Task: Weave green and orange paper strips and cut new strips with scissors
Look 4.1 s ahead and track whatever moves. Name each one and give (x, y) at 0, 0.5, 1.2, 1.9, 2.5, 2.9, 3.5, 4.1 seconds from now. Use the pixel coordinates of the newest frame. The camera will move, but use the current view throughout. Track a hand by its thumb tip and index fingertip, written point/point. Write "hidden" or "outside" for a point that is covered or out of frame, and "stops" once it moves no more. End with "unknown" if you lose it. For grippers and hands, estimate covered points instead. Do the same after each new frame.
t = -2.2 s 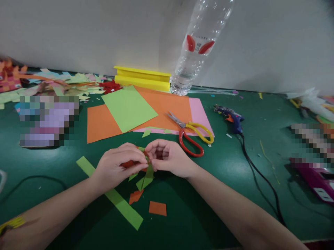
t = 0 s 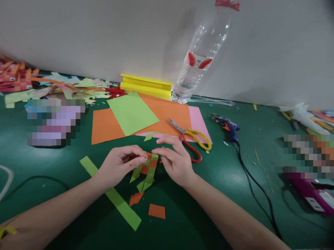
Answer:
left hand: (146, 158)/(145, 162) (146, 160)/(145, 162) (146, 161)/(146, 164) (147, 162)/(147, 164) (147, 161)/(148, 165) (148, 164)/(146, 166) (149, 167)/(143, 169) (143, 154)/(143, 154)
right hand: (163, 154)/(152, 154) (164, 143)/(166, 138) (158, 149)/(160, 137) (166, 139)/(166, 137) (149, 164)/(147, 162) (151, 167)/(147, 166) (149, 172)/(141, 168) (154, 161)/(149, 158)

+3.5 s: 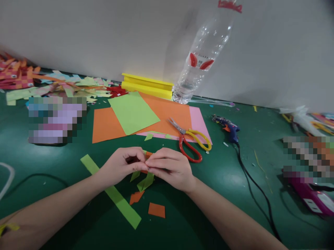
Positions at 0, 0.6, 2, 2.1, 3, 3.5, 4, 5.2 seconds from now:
woven green and orange paper fish: (147, 165) (143, 163) (142, 154) (142, 156) (145, 160) stops
left hand: (150, 166)/(143, 168) (144, 154)/(144, 154) (142, 150)/(136, 151) (144, 152)/(138, 153) (145, 158)/(142, 158) (144, 154)/(138, 154) (142, 149)/(138, 149) (144, 151)/(140, 152)
right hand: (150, 171)/(143, 167) (155, 160)/(150, 157) (156, 151)/(154, 150) (155, 151)/(154, 151) (156, 152)/(158, 154) (156, 152)/(161, 152) (163, 147)/(161, 150) (160, 153)/(161, 159)

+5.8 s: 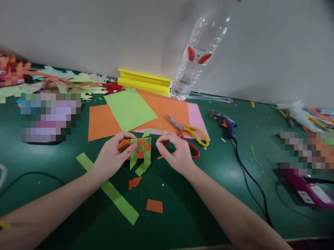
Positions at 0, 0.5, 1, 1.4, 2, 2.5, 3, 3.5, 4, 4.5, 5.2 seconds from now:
woven green and orange paper fish: (139, 149) (140, 151) (140, 152) (140, 151) (146, 159) (148, 161) (152, 167) (153, 170) stops
tiny googly eye: (163, 185) (163, 185) hidden hidden hidden (163, 156) hidden hidden hidden hidden hidden
left hand: (136, 144)/(134, 142) (137, 144)/(136, 143) (137, 144)/(135, 143) (138, 145)/(136, 144) (144, 153)/(141, 152) (145, 155)/(144, 154) (151, 161)/(147, 162) (152, 163)/(147, 165) (154, 163)/(148, 164) (153, 163)/(148, 163) (151, 164)/(146, 165)
right hand: (159, 144)/(157, 145) (166, 188)/(165, 182) (162, 188)/(160, 188) (162, 177)/(159, 178) (169, 159)/(162, 159) (170, 159)/(162, 158) (167, 158)/(162, 159) (166, 159)/(162, 160) (166, 161)/(163, 160) (167, 158)/(162, 160) (166, 162)/(162, 152)

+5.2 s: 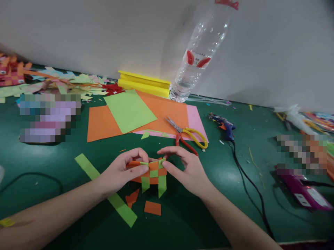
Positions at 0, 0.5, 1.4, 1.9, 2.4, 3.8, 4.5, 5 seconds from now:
woven green and orange paper fish: (152, 174) (155, 172) (184, 145) (150, 146) (101, 158) (95, 152) stops
green paper sheet: (129, 111) (129, 111) (129, 111) (129, 111) (129, 111) (130, 121) stops
left hand: (150, 166)/(144, 167) (148, 164)/(151, 162) (149, 194)/(159, 194) (156, 229)/(161, 215) (156, 229)/(156, 217) (155, 227)/(140, 219) (148, 238)/(135, 234) (151, 245)/(140, 222)
right hand: (165, 163)/(161, 153) (166, 163)/(167, 165) (196, 135)/(193, 137) (165, 140)/(169, 148) (107, 144)/(112, 150) (130, 153)/(135, 134) (131, 152)/(134, 147) (134, 147)/(133, 149)

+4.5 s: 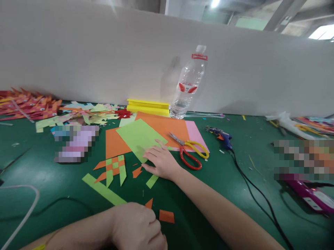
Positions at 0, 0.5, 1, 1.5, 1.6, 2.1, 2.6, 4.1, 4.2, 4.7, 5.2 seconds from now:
green paper sheet: (141, 139) (141, 137) (148, 124) (122, 154) (123, 160) (122, 144) (124, 138) (139, 126) (143, 123) (152, 128) (155, 132)
left hand: (166, 243)/(154, 239) (169, 248)/(157, 227) (167, 221)/(156, 218) (152, 165)/(155, 169) (149, 164)/(154, 163) (151, 164)/(151, 153) (150, 157)/(142, 143) (143, 153)/(132, 135) (145, 154)/(138, 138) (155, 153)/(156, 151) (152, 152)/(154, 148)
right hand: (143, 164)/(144, 160) (145, 160)/(144, 163) (177, 133)/(174, 135) (155, 162)/(150, 162) (156, 162)/(151, 163) (165, 157)/(158, 158) (161, 154)/(159, 156) (156, 146)/(156, 149) (157, 145)/(156, 147) (165, 146)/(163, 146) (164, 147)/(163, 154)

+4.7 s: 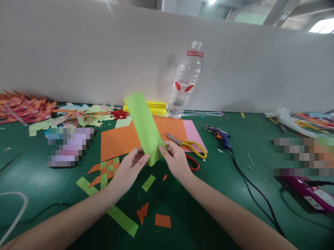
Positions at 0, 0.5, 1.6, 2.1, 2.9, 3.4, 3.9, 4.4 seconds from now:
green paper sheet: (146, 129) (150, 133) (153, 133) (153, 134) (153, 132) (146, 140) (148, 131) (148, 136)
left hand: (149, 155)/(150, 152) (147, 154)/(149, 149) (145, 152)/(144, 163) (146, 153)/(144, 163) (145, 152)/(141, 167) (147, 155)/(146, 173) (149, 158)/(141, 178) (149, 159)/(141, 180)
right hand: (160, 147)/(158, 147) (159, 148)/(159, 155) (158, 152)/(161, 161) (158, 152)/(162, 161) (154, 156)/(156, 162) (156, 154)/(156, 158) (157, 152)/(159, 157) (158, 151)/(159, 156)

